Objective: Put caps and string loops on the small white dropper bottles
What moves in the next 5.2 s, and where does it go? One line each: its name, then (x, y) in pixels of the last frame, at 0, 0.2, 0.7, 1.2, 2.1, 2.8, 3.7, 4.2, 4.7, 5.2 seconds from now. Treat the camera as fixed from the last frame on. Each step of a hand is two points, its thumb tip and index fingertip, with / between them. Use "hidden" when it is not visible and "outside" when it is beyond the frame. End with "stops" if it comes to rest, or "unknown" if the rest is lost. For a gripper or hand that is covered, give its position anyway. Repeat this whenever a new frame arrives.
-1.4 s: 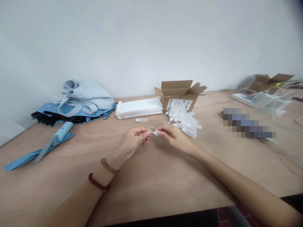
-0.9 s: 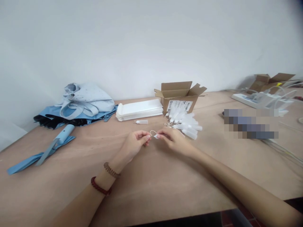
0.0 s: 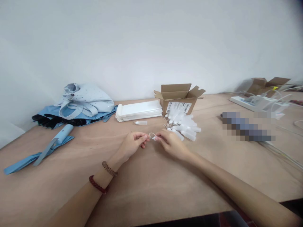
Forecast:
small white dropper bottle: (159, 138) (160, 139) (158, 140) (145, 127) (144, 128) (143, 125) stops
small white dropper bottle: hidden hidden hidden hidden (167, 129) (161, 137) (157, 138) stops
left hand: (149, 137)/(151, 139) (150, 139)/(151, 140) (151, 141)/(150, 145) (139, 129)/(138, 131) (138, 129)/(140, 127) (147, 131)/(149, 135) (149, 133)/(151, 136) (151, 136)/(151, 141) (152, 137)/(153, 136) (151, 137)/(152, 141)
right hand: (157, 138)/(155, 141) (157, 138)/(156, 141) (156, 140)/(154, 143) (166, 131)/(167, 128) (167, 131)/(166, 129) (160, 136)/(157, 138) (155, 136)/(153, 139) (158, 140)/(154, 142) (158, 138)/(155, 138) (159, 140)/(155, 141)

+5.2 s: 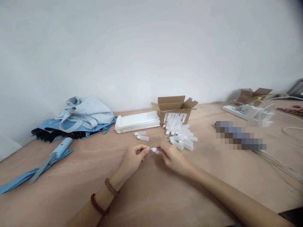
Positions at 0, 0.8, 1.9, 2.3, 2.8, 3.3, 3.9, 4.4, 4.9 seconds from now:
small white dropper bottle: (157, 150) (144, 142) stops
small white dropper bottle: hidden hidden (171, 146) (169, 149) (167, 156) (166, 154) (166, 157) (166, 157) (166, 159)
left hand: (150, 148)/(152, 152) (135, 143)/(136, 143) (145, 153)/(148, 150) (150, 154)/(152, 146) (154, 157)/(157, 158) (152, 152)/(156, 157) (155, 156)/(158, 160) (157, 158)/(159, 164) (157, 160)/(161, 166)
right hand: (158, 151)/(154, 152) (172, 139)/(172, 138) (171, 147)/(165, 143) (165, 146)/(162, 142) (162, 150)/(164, 152) (161, 153)/(161, 155) (160, 152)/(160, 158) (160, 154)/(160, 160) (159, 157)/(163, 165)

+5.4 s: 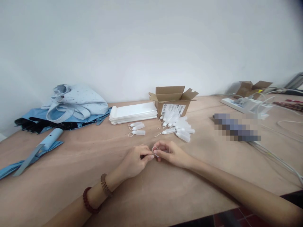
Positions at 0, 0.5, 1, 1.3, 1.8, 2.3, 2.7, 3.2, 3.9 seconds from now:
small white dropper bottle: (160, 154) (161, 154) (162, 150) (157, 146) (141, 135) stops
small white dropper bottle: (169, 131) (169, 131) (169, 131) (169, 131) (167, 133) (161, 136) (158, 140) (155, 143) (156, 144)
left hand: (154, 156)/(159, 161) (155, 155)/(156, 162) (154, 150)/(153, 156) (148, 146)/(147, 150) (135, 138)/(132, 145) (137, 139)/(137, 141) (145, 140)/(146, 145) stops
right hand: (154, 153)/(154, 153) (156, 145)/(157, 154) (158, 143)/(161, 152) (161, 139)/(158, 143) (168, 134)/(163, 133) (164, 138)/(159, 134) (162, 144)/(155, 139) (160, 146)/(153, 143) (161, 147)/(153, 142)

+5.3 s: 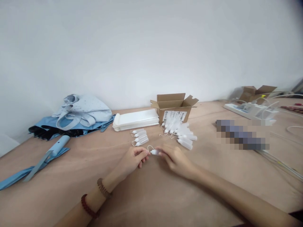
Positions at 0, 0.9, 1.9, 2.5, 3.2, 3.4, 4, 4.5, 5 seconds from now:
small white dropper bottle: (157, 153) (148, 149) (144, 147) stops
small white dropper bottle: hidden (171, 137) (161, 149) (161, 154) (160, 154) (159, 154) (159, 154) (159, 156) (158, 158)
left hand: (149, 151)/(150, 158) (140, 152)/(140, 157) (140, 149)/(140, 143) (148, 149)/(149, 155) (149, 149)/(150, 156) (149, 149)/(150, 156) (149, 150)/(150, 156) (150, 152)/(149, 159) (152, 154)/(151, 160)
right hand: (162, 154)/(154, 152) (169, 138)/(163, 136) (157, 148)/(153, 149) (157, 150)/(154, 151) (156, 151)/(153, 151) (156, 151)/(152, 152) (155, 152)/(152, 152) (155, 153)/(152, 153) (154, 154)/(152, 153)

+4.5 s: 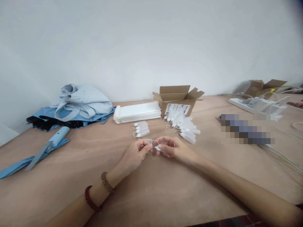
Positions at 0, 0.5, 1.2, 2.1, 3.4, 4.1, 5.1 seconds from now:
small white dropper bottle: (161, 149) (160, 150) (161, 153) (144, 141) stops
small white dropper bottle: hidden hidden hidden hidden (165, 120) (161, 139) (161, 140)
left hand: (152, 144)/(151, 151) (154, 146)/(153, 152) (153, 152)/(153, 157) (136, 141)/(133, 137) (138, 139)/(139, 135) (149, 143)/(150, 143) (149, 143)/(152, 144)
right hand: (158, 146)/(154, 145) (157, 147)/(154, 145) (157, 151)/(152, 146) (155, 155)/(148, 147) (170, 122)/(164, 120) (166, 135)/(167, 146) (166, 135)/(168, 146)

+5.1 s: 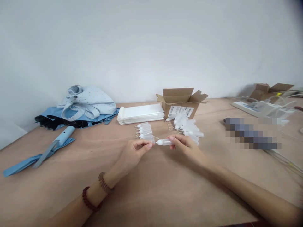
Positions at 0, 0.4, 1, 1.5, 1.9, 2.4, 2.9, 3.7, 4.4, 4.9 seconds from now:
small white dropper bottle: (164, 142) (163, 146) (162, 150) (163, 147) (163, 153) (158, 151) (151, 144) (151, 145) (151, 143) (151, 143)
small white dropper bottle: hidden hidden (192, 140) (192, 140) (192, 140) (192, 140) (192, 139) (191, 138) (178, 143) (168, 150)
left hand: (153, 144)/(155, 146) (153, 148)/(155, 151) (153, 151)/(155, 155) (154, 149)/(154, 152) (154, 155)/(154, 159) (151, 153)/(149, 158) (144, 147)/(138, 153) (148, 148)/(145, 140) (148, 146)/(148, 141) (155, 153)/(159, 153)
right hand: (170, 137)/(171, 148) (168, 140)/(171, 151) (167, 146)/(169, 157) (167, 143)/(172, 154) (165, 151)/(163, 157) (164, 154)/(164, 149) (179, 137)/(182, 135) (186, 140)/(189, 138) (176, 144)/(179, 147) (167, 147)/(164, 154)

